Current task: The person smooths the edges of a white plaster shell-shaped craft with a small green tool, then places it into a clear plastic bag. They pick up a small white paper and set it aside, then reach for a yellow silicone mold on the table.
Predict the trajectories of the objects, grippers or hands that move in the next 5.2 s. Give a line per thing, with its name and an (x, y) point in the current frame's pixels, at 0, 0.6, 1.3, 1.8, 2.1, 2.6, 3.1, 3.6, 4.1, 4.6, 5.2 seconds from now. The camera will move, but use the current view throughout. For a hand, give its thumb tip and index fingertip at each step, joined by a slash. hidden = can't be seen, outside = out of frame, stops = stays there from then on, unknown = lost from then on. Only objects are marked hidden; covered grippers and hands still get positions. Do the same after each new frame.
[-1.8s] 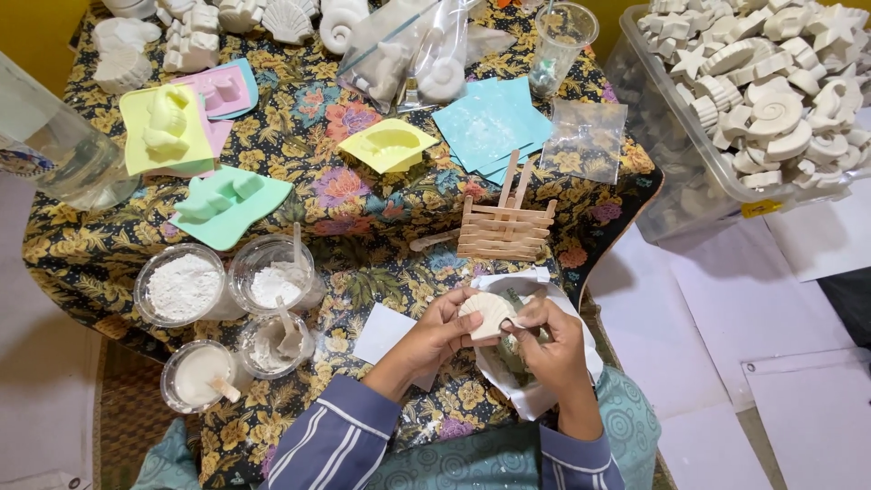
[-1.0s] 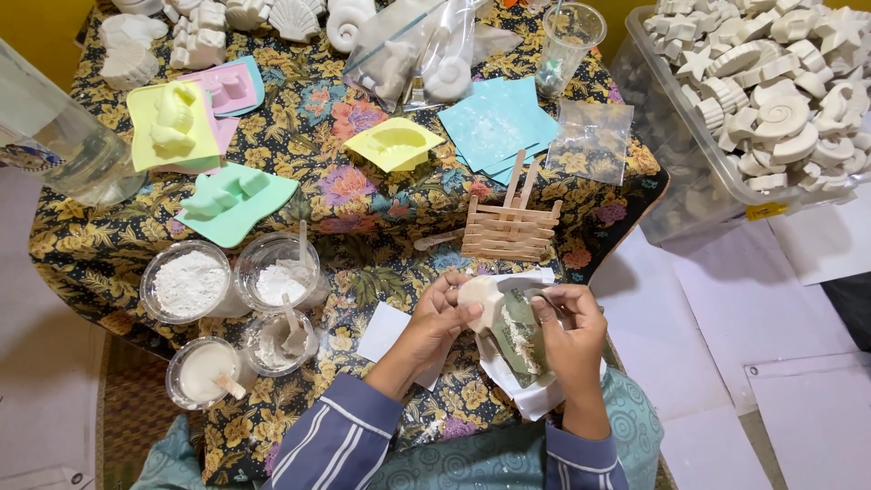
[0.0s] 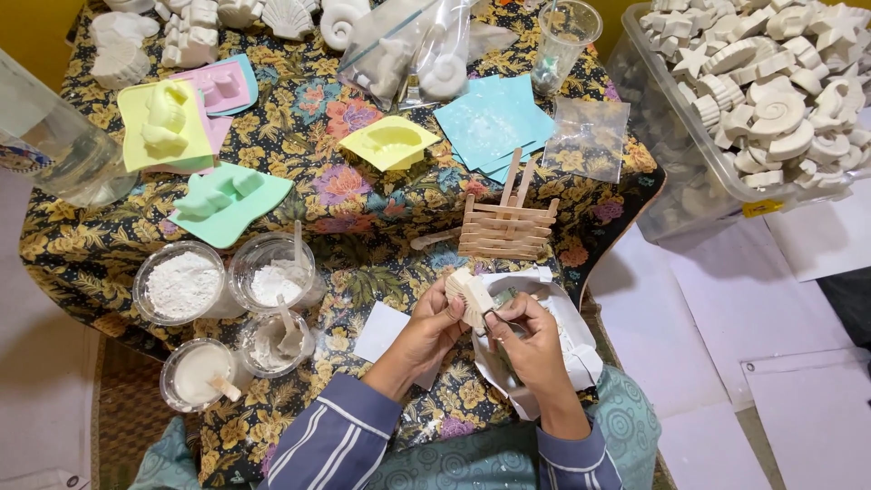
white plaster scallop shell: (470, 297) (471, 298) (480, 310) (481, 322) (478, 321) (477, 321) (477, 331) (488, 318) (492, 308) stops
small thin gray-green scraping tool: (490, 310) (495, 312) (498, 323) (504, 318) (499, 324) (507, 319) hidden hidden hidden (521, 305) (521, 301)
left hand: (462, 296)/(472, 282) (464, 297)/(467, 287) (479, 304)/(486, 293) (477, 309)/(489, 301) (474, 308)/(488, 302) (487, 318)/(494, 309) (489, 326)/(496, 318) (498, 338)/(501, 309) (498, 326)/(490, 306) (482, 324)/(480, 311) (496, 323)/(487, 313)
right hand: (489, 316)/(505, 323) (493, 310)/(508, 320) (493, 325)/(513, 329) (501, 316)/(517, 324) (495, 328)/(512, 330) (504, 315)/(516, 318) (488, 333)/(511, 333) (534, 312)/(506, 293) (496, 321)/(505, 291) (525, 312)/(525, 311) (526, 294)/(536, 304)

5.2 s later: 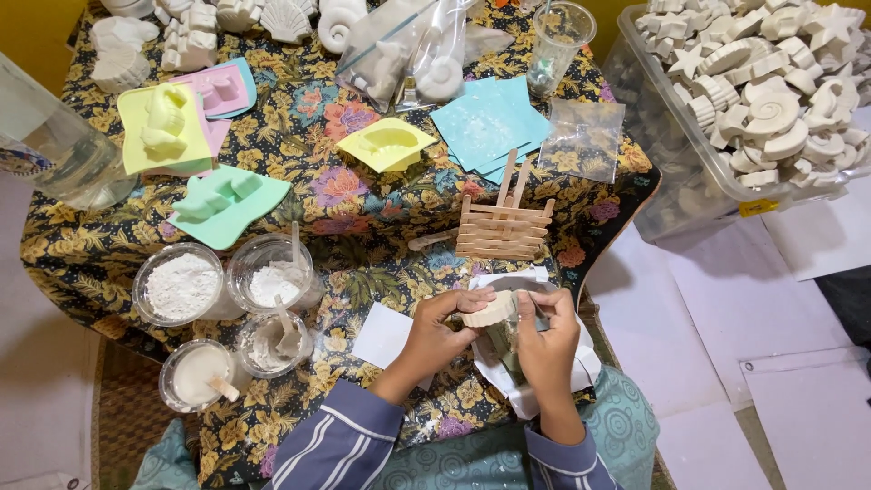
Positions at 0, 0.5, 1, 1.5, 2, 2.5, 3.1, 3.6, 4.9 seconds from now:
small thin gray-green scraping tool: (519, 299) (530, 297) (526, 292) (519, 293) (527, 294) (537, 295) (516, 301) (525, 299) (510, 299)
right hand: (523, 293)/(533, 302) (531, 296)/(530, 287) (529, 288)/(527, 294) (519, 288)/(526, 305) (509, 301)/(514, 310) (541, 289)/(537, 301) (512, 300)/(528, 316) (530, 296)/(542, 312) (508, 299)/(524, 313)

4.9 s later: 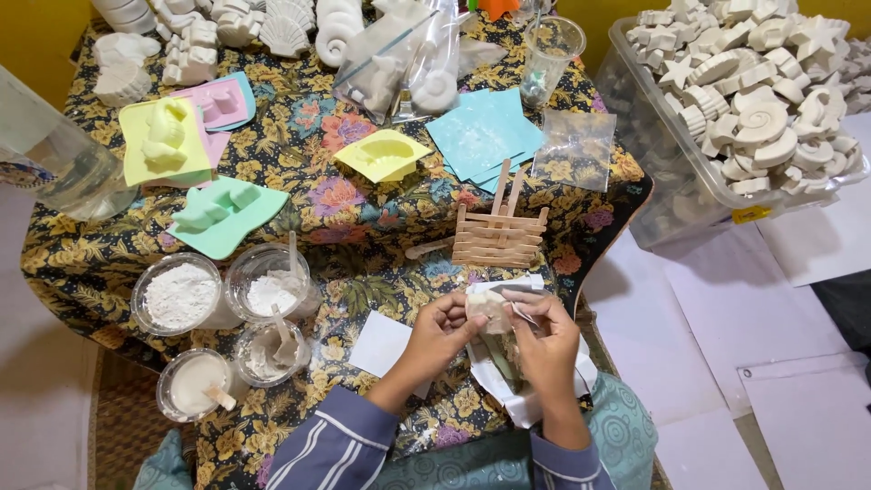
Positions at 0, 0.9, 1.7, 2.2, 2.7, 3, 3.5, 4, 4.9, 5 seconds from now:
white plaster scallop shell: (489, 312) (495, 328) (481, 315) (482, 316) (485, 317) (486, 325) (491, 335) (494, 342) (487, 333) (485, 338)
left hand: (485, 321)/(483, 304) (490, 328)/(494, 308) (483, 323)/(467, 320) (485, 324)/(469, 319) (483, 323)/(469, 315) (481, 323)/(478, 313) (485, 326)/(484, 313) (490, 334)/(491, 322) (493, 340)/(497, 313) (491, 337)/(497, 314)

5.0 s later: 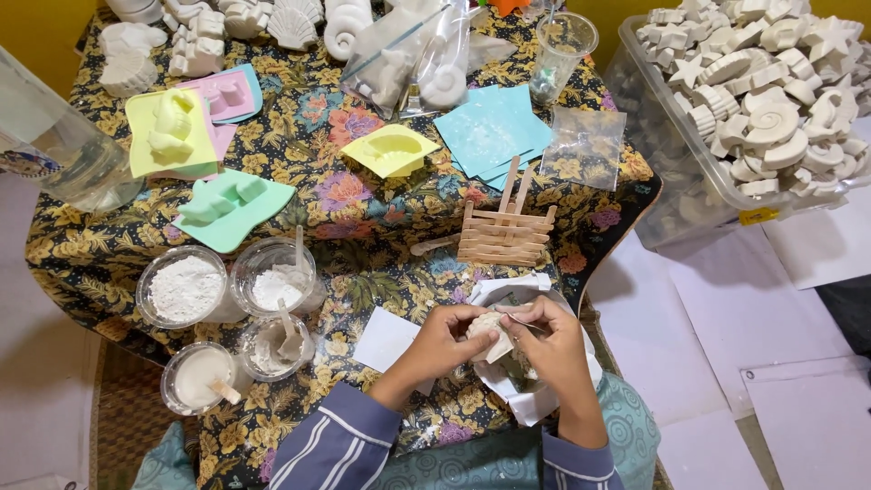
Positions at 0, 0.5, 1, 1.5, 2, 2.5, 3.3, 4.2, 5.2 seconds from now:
white plaster scallop shell: (490, 336) (485, 328) (483, 306) (492, 325) (494, 335) (494, 321) (498, 348) (495, 346) (490, 319)
left hand: (496, 335)/(502, 313) (491, 321)/(487, 297) (478, 305)/(474, 286) (495, 330)/(495, 303) (494, 339)/(498, 313) (497, 331)/(492, 302) (495, 353)/(499, 330) (498, 352)/(499, 325) (485, 329)/(473, 310)
right hand: (500, 319)/(522, 324) (494, 321)/(516, 328) (514, 305)/(525, 313) (503, 307)/(520, 319) (498, 317)/(518, 326) (505, 308)/(522, 321) (493, 319)/(515, 329) (502, 311)/(513, 319) (500, 307)/(517, 316)

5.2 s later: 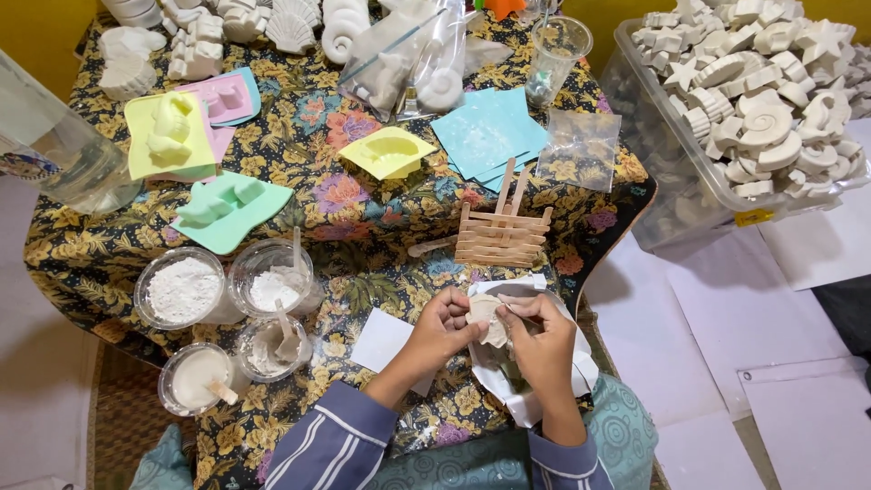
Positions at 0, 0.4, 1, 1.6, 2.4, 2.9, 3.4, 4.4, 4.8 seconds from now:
small thin gray-green scraping tool: (499, 309) (508, 310) (522, 312) (512, 308) (510, 307) (509, 310) (512, 307) (495, 307) (508, 306)
left hand: (482, 329)/(470, 311) (483, 322)/(467, 300) (485, 324)/(478, 313) (482, 313)/(464, 311) (485, 324)/(474, 307) (491, 331)/(490, 304) (491, 328)/(489, 293) (493, 348)/(487, 290) (493, 339)/(491, 311)
right hand: (497, 307)/(514, 317) (511, 298)/(520, 315) (523, 296)/(536, 311) (511, 300)/(521, 319) (519, 300)/(529, 317) (516, 300)/(525, 314) (514, 296)/(522, 314) (497, 305)/(512, 322) (486, 311)/(506, 325)

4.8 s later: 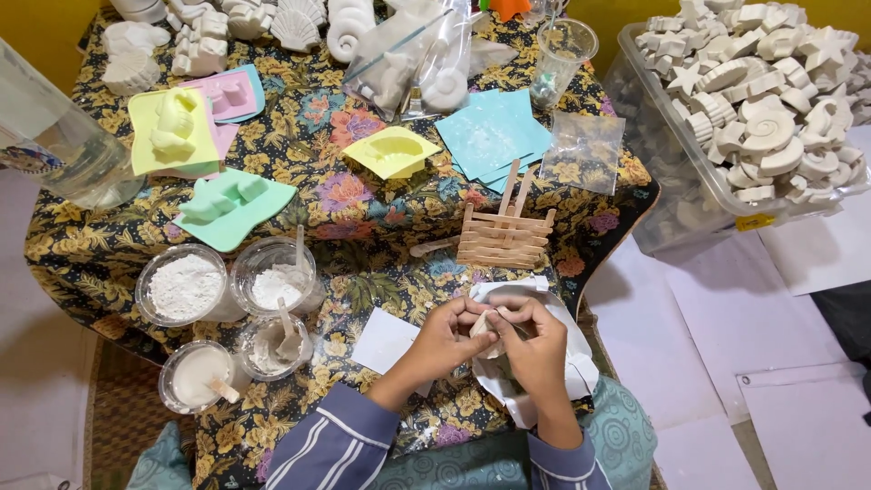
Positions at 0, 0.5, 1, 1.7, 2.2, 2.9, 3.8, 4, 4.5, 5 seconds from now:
white plaster scallop shell: (486, 335) (483, 334) (490, 321) (502, 315) (485, 307) (521, 312) (552, 303) (546, 309) (563, 311) (570, 349)
small thin gray-green scraping tool: (511, 307) (527, 307) (544, 307) hidden hidden hidden hidden hidden hidden hidden
small empty clear plastic bag: (582, 152) (582, 152) (582, 152) (582, 152) (582, 152) (582, 152) (582, 152) (586, 153) (655, 162) (481, 413)
left hand: (496, 339)/(494, 312) (491, 338)/(490, 310) (486, 332)/(497, 310) (468, 310)/(466, 280) (486, 323)/(476, 311) (456, 302)/(469, 284) (565, 230)/(588, 201) (566, 196)/(577, 174) (671, 165)/(628, 172) (498, 364)/(482, 348)
right hand: (489, 312)/(509, 326) (486, 309)/(505, 326) (552, 293)/(564, 282) (498, 345)/(516, 296) (557, 314)/(532, 281) (507, 334)/(531, 284) (533, 318)/(541, 285) (524, 321)/(534, 291) (543, 315)/(550, 295) (558, 343)/(546, 319)

